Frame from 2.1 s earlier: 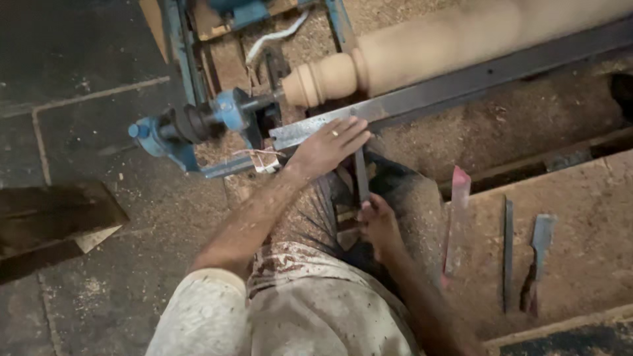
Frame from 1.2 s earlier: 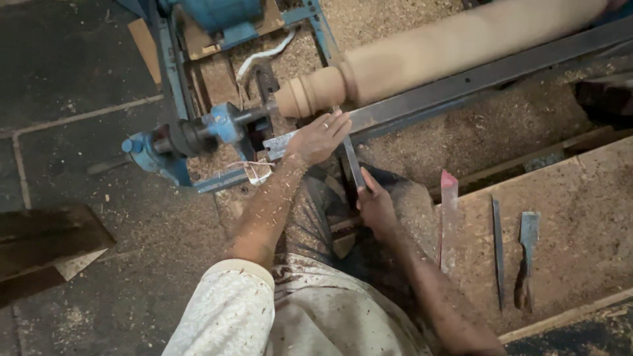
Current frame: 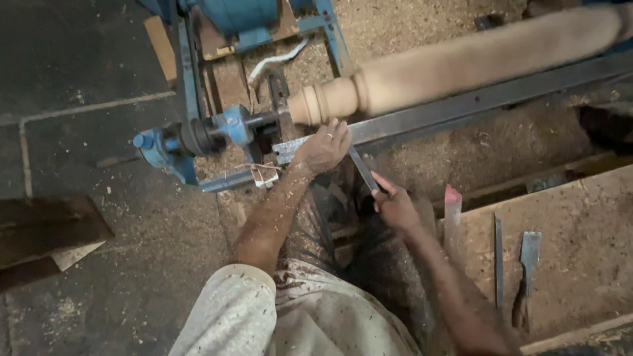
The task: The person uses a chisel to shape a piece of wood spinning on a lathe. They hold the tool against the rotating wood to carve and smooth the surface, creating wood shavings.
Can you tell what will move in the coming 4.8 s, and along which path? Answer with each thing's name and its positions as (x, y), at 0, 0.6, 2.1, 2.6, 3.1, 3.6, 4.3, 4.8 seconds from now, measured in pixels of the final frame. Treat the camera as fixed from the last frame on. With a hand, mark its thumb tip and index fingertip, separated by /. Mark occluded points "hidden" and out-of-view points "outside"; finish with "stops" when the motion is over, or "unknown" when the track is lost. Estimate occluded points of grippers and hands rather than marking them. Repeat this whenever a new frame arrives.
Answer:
right hand: (372, 191)/(369, 172) (357, 200)/(360, 182) (378, 190)/(376, 171) (376, 185)/(370, 167) (373, 185)/(371, 167) (375, 186)/(372, 170) (364, 194)/(361, 175) (366, 191)/(364, 172)

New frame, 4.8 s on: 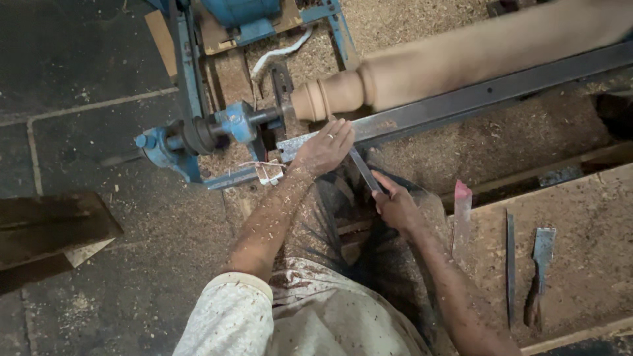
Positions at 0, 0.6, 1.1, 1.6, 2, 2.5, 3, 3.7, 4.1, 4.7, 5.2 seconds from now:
narrow steel turning chisel: (364, 170) (362, 168) (355, 170) (363, 167) (361, 168) (359, 170) (352, 172) (359, 172) (367, 164) (362, 169) (348, 178)
right hand: (373, 194)/(371, 173) (375, 192)/(372, 172) (360, 197)/(361, 176) (374, 189)/(371, 169) (370, 191)/(369, 171) (367, 193)/(367, 174) (357, 191)/(353, 192) (362, 195)/(362, 174) (378, 185)/(374, 166) (367, 188)/(366, 171) (345, 200)/(353, 183)

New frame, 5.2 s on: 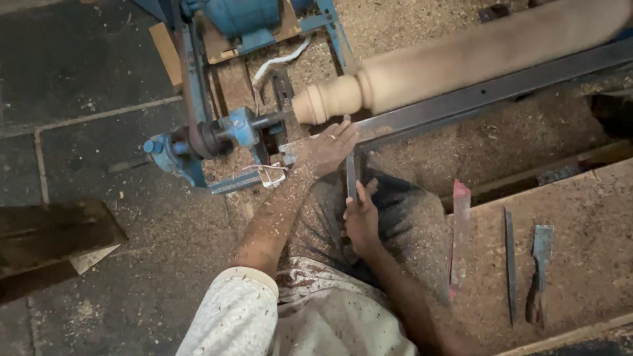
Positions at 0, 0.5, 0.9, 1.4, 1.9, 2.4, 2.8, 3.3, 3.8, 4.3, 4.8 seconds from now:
narrow steel turning chisel: (351, 178) (357, 175) (360, 173) (367, 166) (366, 164) (367, 167) (369, 165) (369, 167) (366, 170) (369, 177) (376, 167)
left hand: (345, 150)/(355, 131) (343, 149)/(350, 131) (344, 146)/(350, 128) (343, 144)/(351, 126) (344, 148)/(352, 130) (343, 151)/(351, 131) (345, 148)/(351, 128) (349, 146)/(355, 124) (353, 147)/(360, 126) (358, 154)/(368, 133) (281, 191)/(277, 179)
right hand: (348, 199)/(356, 183) (360, 195)/(364, 176) (364, 193)/(364, 174) (376, 188)/(373, 170) (378, 187)/(374, 169) (377, 187)/(375, 170) (379, 185)/(376, 168) (375, 186)/(372, 170) (373, 191)/(372, 178) (368, 185)/(373, 171) (373, 202)/(374, 185)

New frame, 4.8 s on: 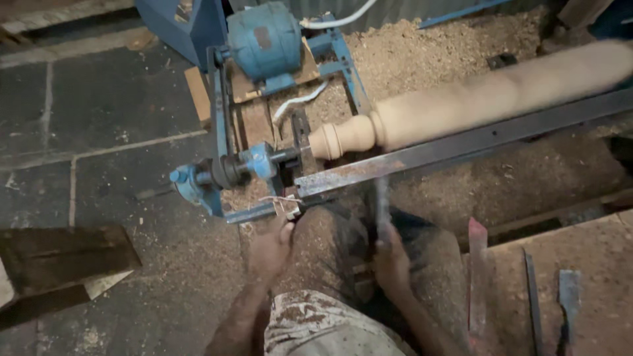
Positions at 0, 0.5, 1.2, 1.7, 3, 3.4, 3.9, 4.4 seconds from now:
narrow steel turning chisel: (383, 210) (370, 210) (369, 210) (368, 212) (369, 215) (366, 207) stops
left hand: (289, 229)/(286, 217) (312, 214)/(315, 202) (318, 221)/(324, 204) (336, 203)/(344, 187) (360, 194)/(372, 182) (355, 189)/(370, 176) stops
right hand: (379, 245)/(381, 228) (371, 241)/(371, 227) (372, 239)/(371, 226) (370, 241)/(374, 222) (369, 242)/(373, 224) (365, 234)/(371, 215) stops

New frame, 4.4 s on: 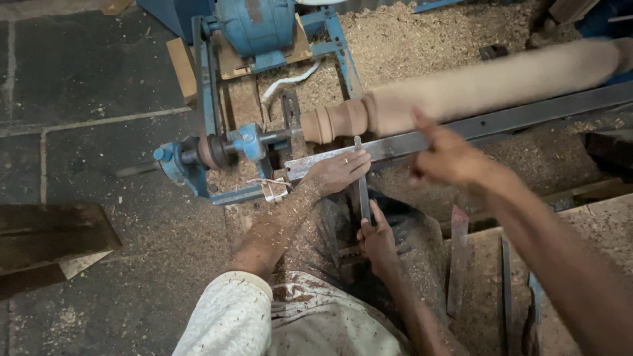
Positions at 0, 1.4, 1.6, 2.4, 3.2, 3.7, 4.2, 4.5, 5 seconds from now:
narrow steel turning chisel: (364, 195) (369, 194) (369, 192) (371, 192) (374, 188) (361, 183) (375, 183) (375, 181) (365, 187)
left hand: (352, 175)/(368, 161) (354, 173)/(364, 155) (352, 174)/(364, 156) (351, 171)/(362, 154) (352, 169)/(361, 153) (338, 167)/(347, 149) (347, 170)/(356, 152) (347, 170)/(355, 152) (339, 174)/(353, 157)
right hand: (362, 221)/(369, 202) (371, 215)/(375, 195) (370, 215)/(373, 195) (374, 213)/(375, 194) (380, 210)/(380, 191) (369, 204)/(367, 187) (386, 202)/(382, 186) (387, 200)/(383, 184) (376, 212)/(374, 192)

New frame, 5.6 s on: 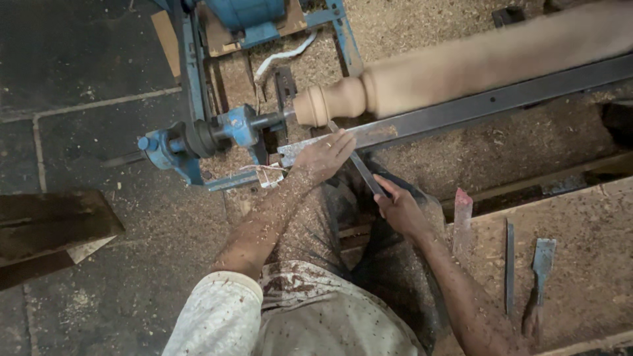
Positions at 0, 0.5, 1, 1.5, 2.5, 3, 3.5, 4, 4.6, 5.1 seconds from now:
narrow steel turning chisel: (366, 175) (363, 175) (362, 172) (362, 173) (356, 175) (351, 178) (365, 176) (359, 180) (367, 175) (373, 171)
left hand: (340, 158)/(351, 139) (339, 160)/(350, 141) (337, 157)/(349, 137) (332, 156)/(347, 135) (344, 153)/(352, 136) (347, 154)/(353, 137) (343, 156)/(356, 137) (352, 155)/(365, 141) (354, 153)/(365, 136) (353, 151)/(364, 135)
right hand: (376, 198)/(375, 176) (375, 201)/(375, 181) (371, 198)/(371, 176) (372, 190)/(373, 169) (359, 199)/(362, 181) (348, 202)/(355, 183) (373, 198)/(373, 178) (355, 209)/(362, 190) (370, 204)/(371, 183) (382, 200)/(383, 179)

